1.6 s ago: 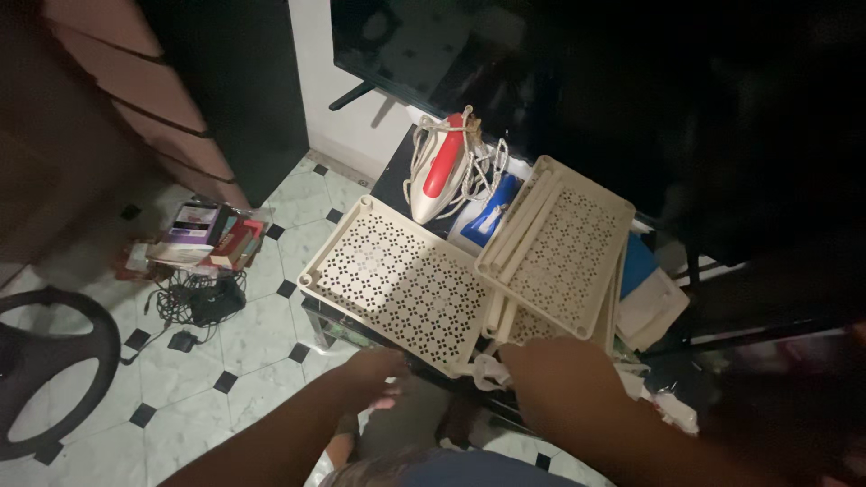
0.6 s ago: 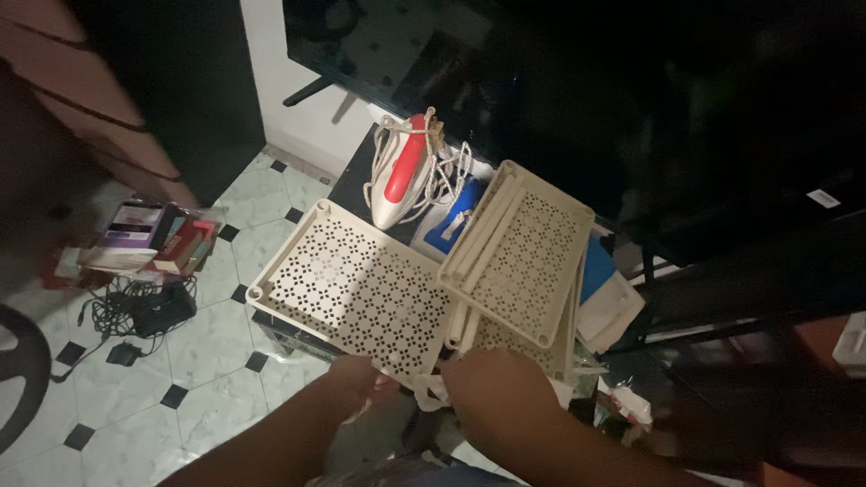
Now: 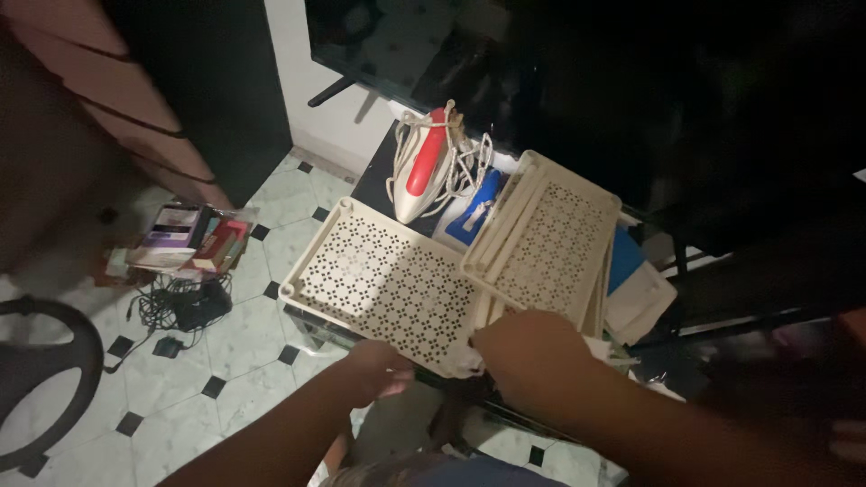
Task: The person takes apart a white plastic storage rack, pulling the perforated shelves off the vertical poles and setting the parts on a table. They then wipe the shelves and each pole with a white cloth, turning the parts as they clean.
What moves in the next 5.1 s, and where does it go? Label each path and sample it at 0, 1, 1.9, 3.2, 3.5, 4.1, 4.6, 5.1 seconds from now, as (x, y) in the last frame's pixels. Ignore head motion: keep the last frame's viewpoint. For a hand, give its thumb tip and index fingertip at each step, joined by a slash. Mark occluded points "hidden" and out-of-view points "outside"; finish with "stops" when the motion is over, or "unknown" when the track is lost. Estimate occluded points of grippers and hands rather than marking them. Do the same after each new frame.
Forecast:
white cloth: (467, 358) (466, 345) (521, 305) (302, 189) (446, 139) (415, 134) (505, 72) (530, 104)
white plastic pole: (509, 226) (509, 226) (509, 226) (427, 138) (455, 176) (454, 191) (478, 181) (481, 157)
left hand: (401, 375)/(404, 372) (383, 341)/(391, 352) (282, 398)/(293, 402) (421, 236)/(414, 246) (433, 256)/(426, 267) (398, 263)/(390, 245) (432, 257)/(420, 249) (437, 203)/(440, 251)
right hand: (497, 366)/(489, 355) (483, 374)/(499, 357) (490, 251)/(499, 268) (377, 155)/(381, 184) (443, 114)/(453, 155) (448, 140)/(434, 147) (537, 40)/(523, 97) (611, 34)/(543, 46)

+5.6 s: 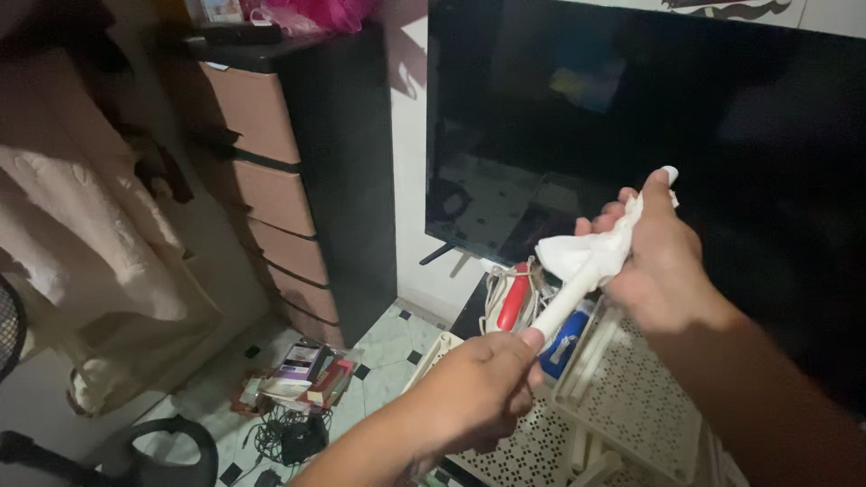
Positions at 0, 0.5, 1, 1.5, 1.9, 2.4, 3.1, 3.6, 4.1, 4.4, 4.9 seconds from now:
white cloth: (593, 252) (556, 304) (539, 308) (523, 316) (501, 324) (512, 313) (547, 269) (515, 324) (522, 316) (500, 290) (561, 270)
white plastic pole: (582, 283) (580, 254) (482, 273) (410, 276) (440, 312) (450, 299) (467, 335) (422, 338) (442, 338) (469, 339) (562, 273)
left hand: (533, 338)/(533, 381) (526, 326)/(512, 359) (452, 228)/(453, 266) (396, 225)/(414, 265) (456, 287)/(464, 320) (467, 279)/(472, 304) (510, 288)/(505, 296) (474, 283)/(466, 294) (436, 245)/(464, 285) (468, 248)/(484, 282) (532, 318)/(540, 366)
right hand: (648, 174)/(610, 198) (575, 205)/(549, 230) (496, 306)/(510, 344) (493, 345)/(506, 376) (485, 352)/(487, 388) (490, 350)/(497, 376) (532, 273)/(523, 276) (551, 290)/(539, 299) (541, 255)/(505, 265) (507, 286)/(514, 253) (559, 277)/(542, 248)

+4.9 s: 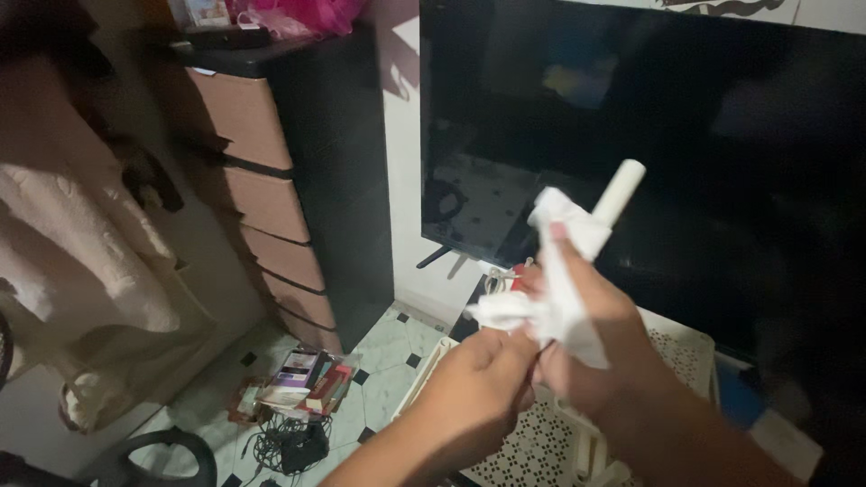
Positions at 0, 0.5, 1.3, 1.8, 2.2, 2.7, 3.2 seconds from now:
white cloth: (562, 277) (574, 292) (505, 278) (495, 390) (491, 390) (479, 403) (490, 374)
white plastic pole: (562, 277) (574, 292) (468, 309) (447, 299) (415, 303) (423, 306) (436, 303)
left hand: (532, 328)/(541, 376) (549, 345)/(547, 393) (489, 273)/(520, 314) (445, 269)/(494, 271) (408, 268)/(454, 236) (447, 291)/(483, 243) (463, 265)/(471, 246)
right hand: (559, 285)/(541, 255) (571, 274)/(559, 264) (478, 354)/(474, 372) (476, 374)/(473, 394) (474, 386)/(479, 411) (472, 395)/(476, 417) (477, 382)/(471, 396)

